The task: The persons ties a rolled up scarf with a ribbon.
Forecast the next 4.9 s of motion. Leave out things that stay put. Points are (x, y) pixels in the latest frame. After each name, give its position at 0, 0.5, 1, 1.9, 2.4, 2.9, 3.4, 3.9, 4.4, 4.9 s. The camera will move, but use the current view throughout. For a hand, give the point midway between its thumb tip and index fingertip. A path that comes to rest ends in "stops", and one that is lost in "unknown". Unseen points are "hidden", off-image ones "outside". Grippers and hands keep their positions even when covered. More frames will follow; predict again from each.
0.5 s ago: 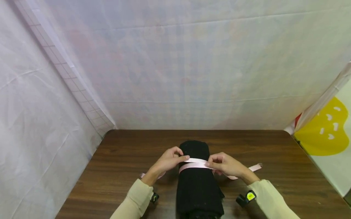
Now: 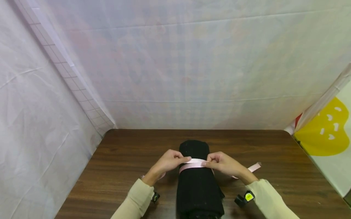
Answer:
left hand: (192, 160) (191, 161) (189, 161) (187, 163) (184, 165) (182, 167) (182, 169) (183, 167) stops
right hand: (211, 165) (211, 163) (213, 164) (216, 166) (218, 168) (219, 170) (221, 170) (218, 169) stops

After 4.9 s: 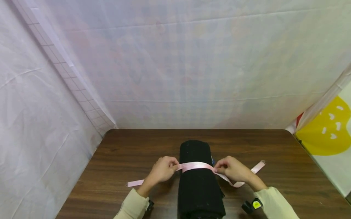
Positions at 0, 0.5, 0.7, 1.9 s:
left hand: (185, 165) (184, 161) (184, 158) (187, 151)
right hand: (218, 169) (218, 167) (217, 165) (216, 153)

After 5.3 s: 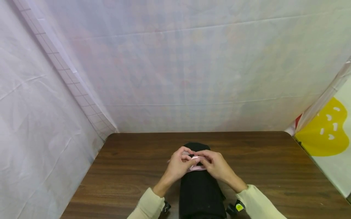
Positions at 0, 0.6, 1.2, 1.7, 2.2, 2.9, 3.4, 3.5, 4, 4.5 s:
right hand: (200, 155) (202, 157) (204, 159) (204, 160) (200, 158) (204, 156) (207, 150) (208, 151) (211, 151) (212, 151)

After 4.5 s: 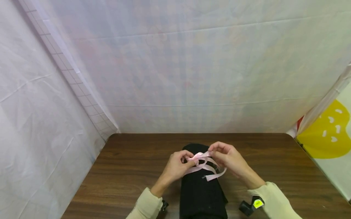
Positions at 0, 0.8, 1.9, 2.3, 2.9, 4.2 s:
left hand: (201, 159) (196, 161) (190, 157) (189, 157) (187, 160) (182, 162)
right hand: (213, 151) (216, 158) (211, 155) (213, 158) (215, 156) (221, 160)

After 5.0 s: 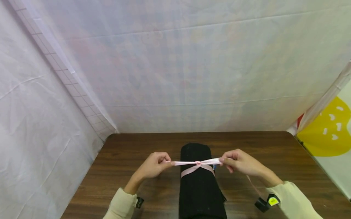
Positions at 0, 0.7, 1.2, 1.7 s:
left hand: (177, 163) (174, 165) (171, 167) (170, 170)
right hand: (224, 162) (229, 164) (231, 166) (232, 169)

